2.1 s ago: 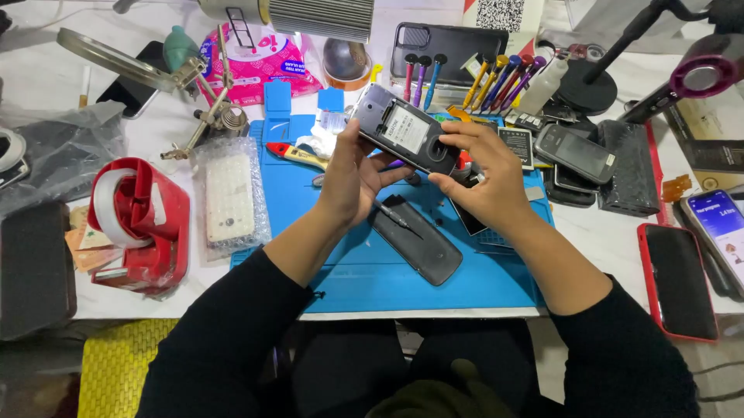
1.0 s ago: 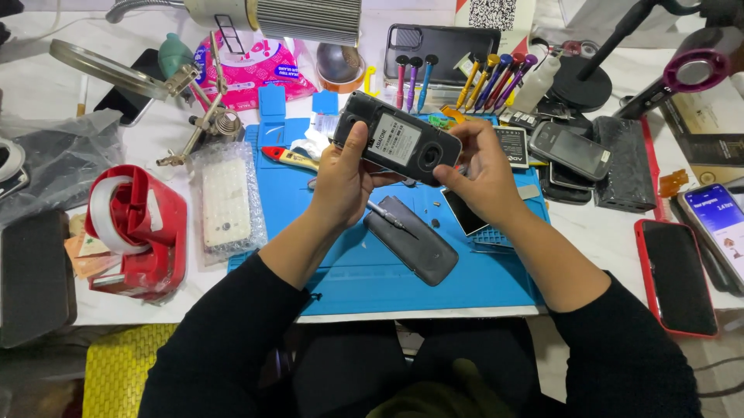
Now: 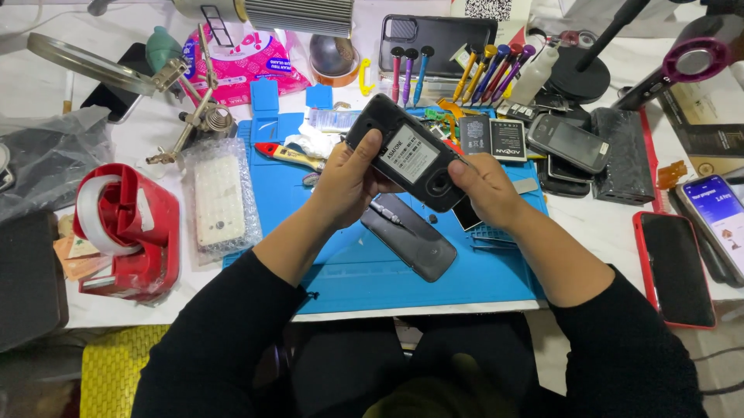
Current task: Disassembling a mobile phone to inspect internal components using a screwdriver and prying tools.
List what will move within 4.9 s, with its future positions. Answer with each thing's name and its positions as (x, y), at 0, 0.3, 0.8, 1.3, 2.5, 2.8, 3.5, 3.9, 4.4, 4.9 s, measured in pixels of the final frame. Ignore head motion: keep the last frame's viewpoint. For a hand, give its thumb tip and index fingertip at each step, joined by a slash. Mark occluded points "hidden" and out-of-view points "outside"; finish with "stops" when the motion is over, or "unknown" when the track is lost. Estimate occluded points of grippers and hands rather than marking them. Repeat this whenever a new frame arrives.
black phone with exposed battery bay: (408, 153) (409, 155) (406, 151) (409, 160) (431, 225) (437, 206) (432, 198) (407, 126) (369, 118) (367, 114)
silver precision screwdriver: (389, 215) (389, 215) (389, 215) (389, 215) (389, 215) (389, 215) (389, 215) (389, 215) (391, 202) (453, 140)
left hand: (374, 129)/(403, 139) (376, 132)/(404, 143) (419, 185)/(425, 197) (418, 199)/(425, 204) (404, 159)/(408, 181) (403, 151)/(417, 140) (405, 156)/(409, 148) (400, 156)/(396, 135) (393, 139)/(377, 117) (390, 135)/(373, 112)
right hand: (445, 160)/(440, 199) (456, 160)/(453, 196) (447, 160)/(431, 200) (432, 173)/(433, 207) (440, 172)/(442, 213) (453, 151)/(442, 190) (453, 158)/(455, 190) (466, 136)/(430, 154) (405, 210)/(401, 197) (464, 131)/(452, 122)

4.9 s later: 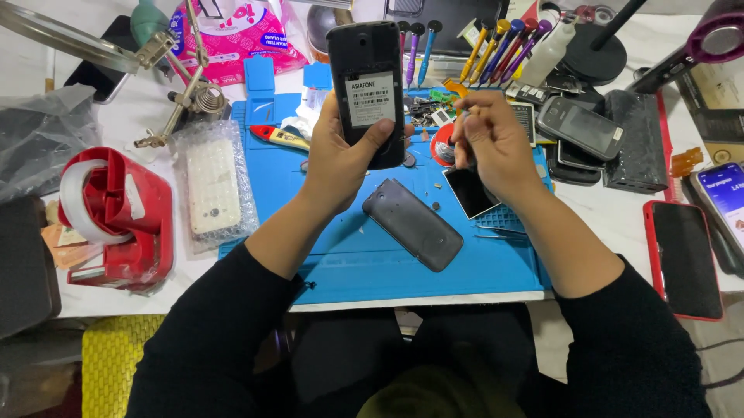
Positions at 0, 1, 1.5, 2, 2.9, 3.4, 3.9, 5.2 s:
black phone with exposed battery bay: (367, 96) (364, 100) (376, 108) (379, 110) (389, 109) (393, 118) (396, 116) (393, 108)
silver precision screwdriver: (460, 125) (438, 160) hidden hidden hidden (442, 155) (440, 145) (440, 143)
left hand: (393, 120)/(374, 94) (360, 103)/(361, 77) (376, 114)/(361, 70) (384, 121)/(385, 76) (400, 149)/(409, 137) (407, 172)/(409, 147) (414, 167)/(409, 142) (404, 143)/(404, 142)
right hand: (471, 116)/(459, 105) (446, 156)/(435, 154) (444, 146)/(438, 155) (440, 141)/(438, 159) (439, 156)/(427, 160) (445, 154)/(429, 154) (447, 147)/(433, 145) (451, 144)/(435, 140)

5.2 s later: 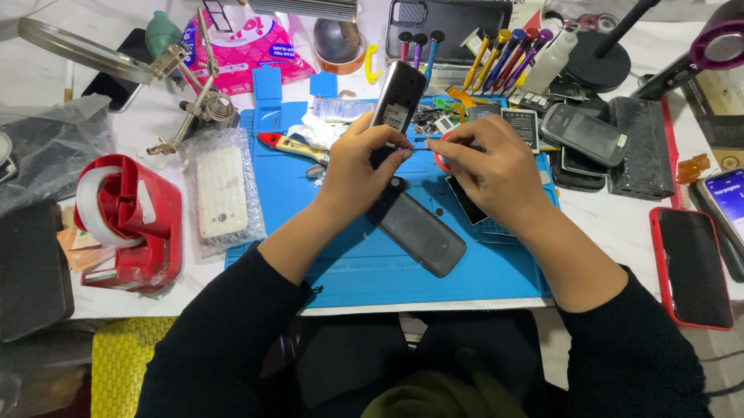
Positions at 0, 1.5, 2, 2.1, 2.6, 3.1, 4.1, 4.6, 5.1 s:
black phone with exposed battery bay: (394, 115) (387, 115) (384, 117) (381, 115) (359, 105) (362, 112) (383, 122) (383, 123) (376, 119)
silver precision screwdriver: (439, 149) (426, 168) (448, 150) (443, 150) (512, 115) (556, 82) (444, 154) (443, 155) (438, 171)
left hand: (405, 150)/(405, 148) (343, 105)/(371, 76) (343, 110)/(373, 96) (338, 104)/(368, 96) (337, 98)/(348, 86) (336, 99)/(369, 88) (363, 117)/(383, 98) (363, 117)/(382, 99) (356, 113)/(373, 95)
right hand: (451, 150)/(435, 146) (427, 168)/(422, 168) (446, 150)/(443, 145) (445, 152)/(442, 147) (501, 109)/(503, 100) (553, 78)/(554, 71) (446, 158)/(443, 158) (445, 157)/(442, 159) (443, 169)/(440, 174)

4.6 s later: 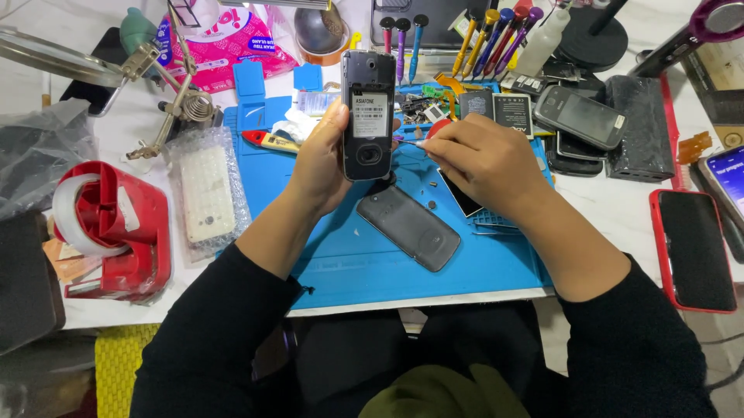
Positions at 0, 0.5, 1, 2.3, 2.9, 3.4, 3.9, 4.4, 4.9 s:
black phone with exposed battery bay: (369, 115) (361, 112) (361, 116) (375, 134) (382, 135) stops
silver precision screwdriver: (431, 146) (428, 163) (444, 182) (443, 153) (444, 150) (443, 151) (442, 154) stops
left hand: (347, 110)/(367, 90) (339, 106)/(357, 86) (356, 112)/(362, 91) (380, 137)/(366, 71) (398, 148)/(401, 140) (400, 151)/(395, 144) (402, 151)/(394, 149) stops
right hand: (434, 149)/(430, 150) (432, 161)/(430, 166) (448, 183)/(436, 182) (448, 160)/(436, 149) (442, 150)/(435, 146) (439, 154)/(433, 150) (438, 154)/(430, 153) (439, 156)/(430, 155) (442, 159)/(435, 158)

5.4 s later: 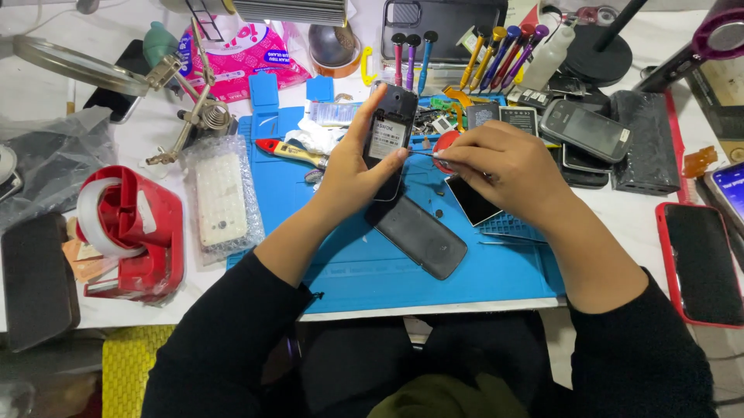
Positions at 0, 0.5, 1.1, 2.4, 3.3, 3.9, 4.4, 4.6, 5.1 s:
black phone with exposed battery bay: (387, 140) (377, 129) (380, 133) (396, 136) (395, 130) (398, 133) (392, 137) (396, 142) (397, 144)
silver precision screwdriver: (451, 160) (442, 161) (440, 163) (439, 167) (436, 167) (441, 168) (456, 178) stops
left hand: (406, 149)/(382, 81) (365, 146)/(344, 77) (375, 149)/(360, 81) (391, 158)/(386, 94) (390, 158)/(387, 94) (393, 158)/(391, 96) (386, 152)/(378, 91) (391, 154)/(385, 93) (390, 162)/(376, 92)
right hand: (449, 160)/(445, 158) (443, 164)/(437, 161) (444, 167)/(431, 163) (442, 179)/(440, 160) (435, 166)/(441, 164) (436, 173)/(435, 162) (469, 187)/(457, 178) stops

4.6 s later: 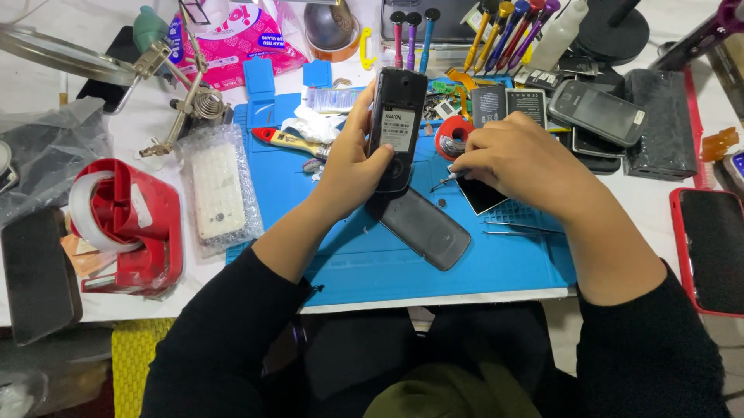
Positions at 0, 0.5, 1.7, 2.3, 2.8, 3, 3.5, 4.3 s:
black phone with exposed battery bay: (395, 130) (397, 132) (400, 140) (401, 140) (380, 126) (385, 127) (387, 129) (393, 133)
silver precision screwdriver: (458, 173) (458, 172) (456, 150) (456, 150) (453, 197) (471, 215) (469, 224) (461, 207)
left hand: (390, 143)/(382, 77) (390, 152)/(373, 77) (412, 159)/(419, 143) (415, 160)/(418, 154) (386, 138)/(400, 119) (395, 140)/(406, 121) (395, 141)/(408, 123) (397, 151)/(414, 132)
right hand: (471, 173)/(456, 170) (468, 173)/(457, 167) (459, 151)/(448, 142) (458, 151)/(447, 141) (463, 197)/(455, 195) (482, 222)/(466, 220) (475, 230)/(463, 231) (469, 212)/(454, 209)

